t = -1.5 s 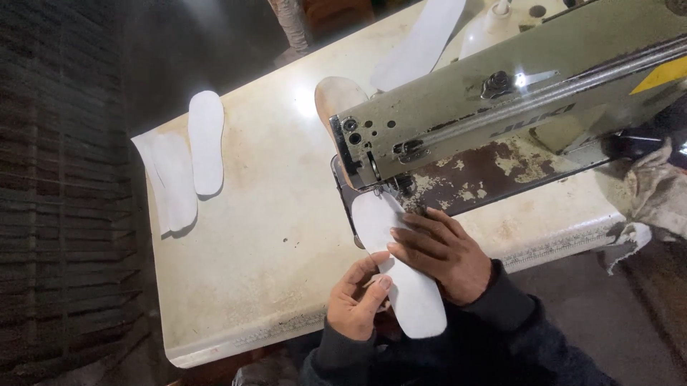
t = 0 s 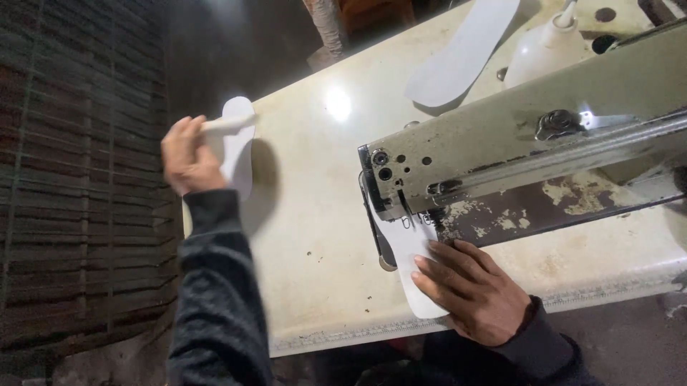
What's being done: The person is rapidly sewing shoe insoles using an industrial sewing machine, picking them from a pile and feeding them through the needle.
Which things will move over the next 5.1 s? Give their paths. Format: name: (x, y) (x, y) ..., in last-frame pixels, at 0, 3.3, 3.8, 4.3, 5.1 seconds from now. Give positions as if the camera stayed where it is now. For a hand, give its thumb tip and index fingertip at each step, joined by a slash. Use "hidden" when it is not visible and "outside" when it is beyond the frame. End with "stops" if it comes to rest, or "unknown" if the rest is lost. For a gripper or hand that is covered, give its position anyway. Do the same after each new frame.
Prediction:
tan insole: (220, 127) (203, 196) stops
white insole: (408, 244) (356, 186) (357, 156) stops
white insole: hidden hidden hidden (245, 372) (427, 311)
right hand: (432, 311)/(415, 275) (433, 276)/(426, 251) (432, 278)/(425, 249) (394, 323)/(386, 298) (441, 322)/(422, 300)

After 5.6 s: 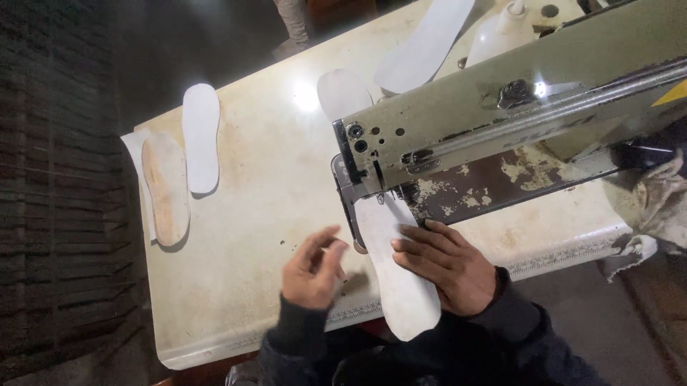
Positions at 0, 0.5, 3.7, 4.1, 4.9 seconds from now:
white insole: (343, 107) (347, 111) (192, 154) stops
white insole: (396, 265) (393, 255) (365, 181) (363, 172) (348, 111)
left hand: (341, 247)/(339, 229) (333, 147)/(316, 122) unknown
right hand: (410, 282)/(396, 255) (409, 296)/(395, 252) (404, 253)/(396, 226) (400, 260)/(396, 228) (404, 298)/(391, 279)

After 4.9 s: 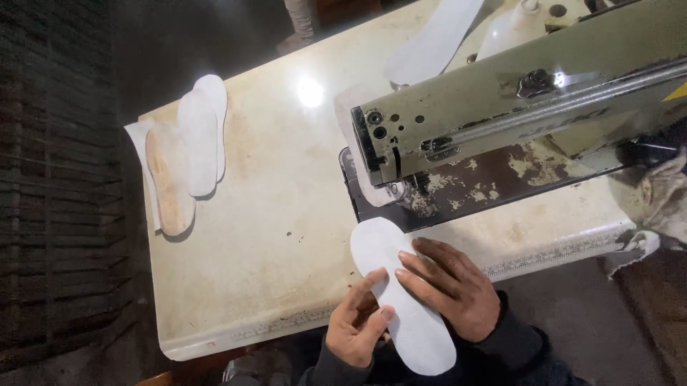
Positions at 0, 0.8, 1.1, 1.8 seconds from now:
white insole: (359, 148) (359, 148) (359, 148) (350, 104)
white insole: (403, 296) (410, 278) (409, 266) (398, 250)
left hand: (388, 309)/(382, 275) (390, 285)/(392, 258) (387, 280)/(386, 247) (340, 132)/(325, 114)
right hand: (411, 291)/(400, 271) (410, 288)/(404, 252) (414, 273)/(403, 241) (406, 295)/(397, 238)

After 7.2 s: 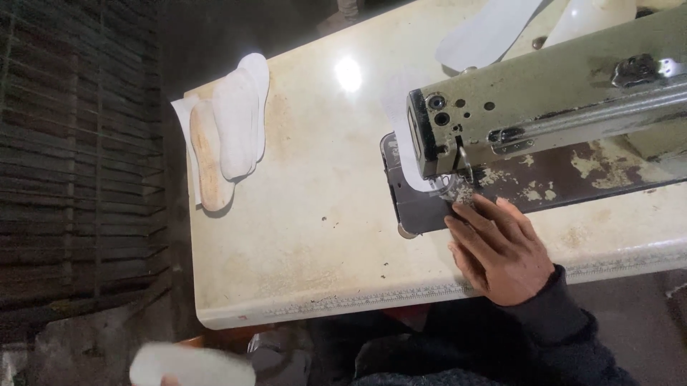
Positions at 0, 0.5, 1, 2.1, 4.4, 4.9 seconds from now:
white insole: (406, 133) (406, 133) (406, 133) (402, 84) (222, 135) (222, 135)
off-white insole: hidden (413, 308) (449, 280) (444, 234) (414, 179) (413, 168)
right hand: (452, 245)/(445, 221) (430, 294)/(410, 269) (451, 261)/(435, 239) (440, 269)/(435, 233) (455, 241)/(435, 221) (448, 235)/(436, 216)

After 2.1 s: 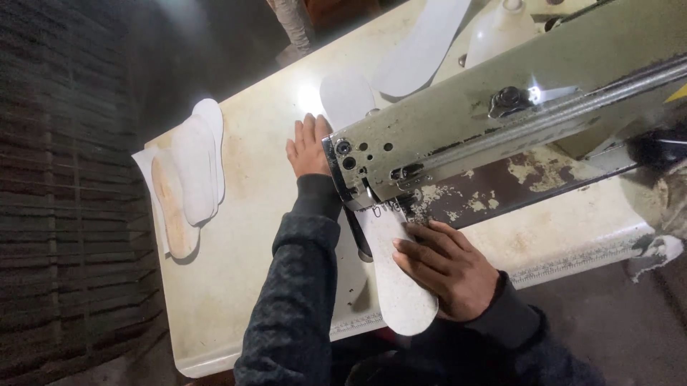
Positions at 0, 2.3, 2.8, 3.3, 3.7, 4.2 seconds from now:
white insole: (348, 114) (181, 185) stops
off-white insole: (393, 261) (360, 209) (359, 198) (351, 185) (340, 169) (340, 169)
white insole: hidden hidden hidden hidden (338, 316) (411, 303)
right hand: (407, 289)/(396, 254) (417, 259)/(396, 242) (410, 254)/(396, 236) (408, 254)/(397, 235) (404, 267)/(393, 240) (405, 279)/(393, 259)

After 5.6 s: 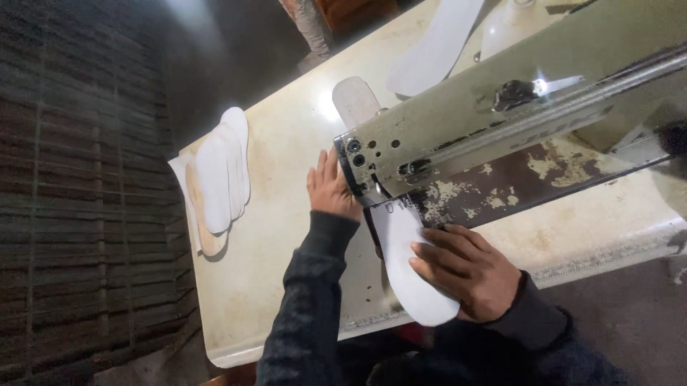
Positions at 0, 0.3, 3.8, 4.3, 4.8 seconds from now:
off-white insole: (357, 118) (319, 136) (206, 197) stops
white insole: (410, 255) (400, 248) (338, 152) stops
white insole: hidden hidden hidden (298, 324) (430, 297)
left hand: (362, 185)/(353, 148) (346, 171)/(319, 169) unknown
right hand: (430, 295)/(413, 260) (446, 286)/(414, 260) (422, 272)/(418, 241) (419, 277)/(413, 241) (431, 271)/(415, 253)

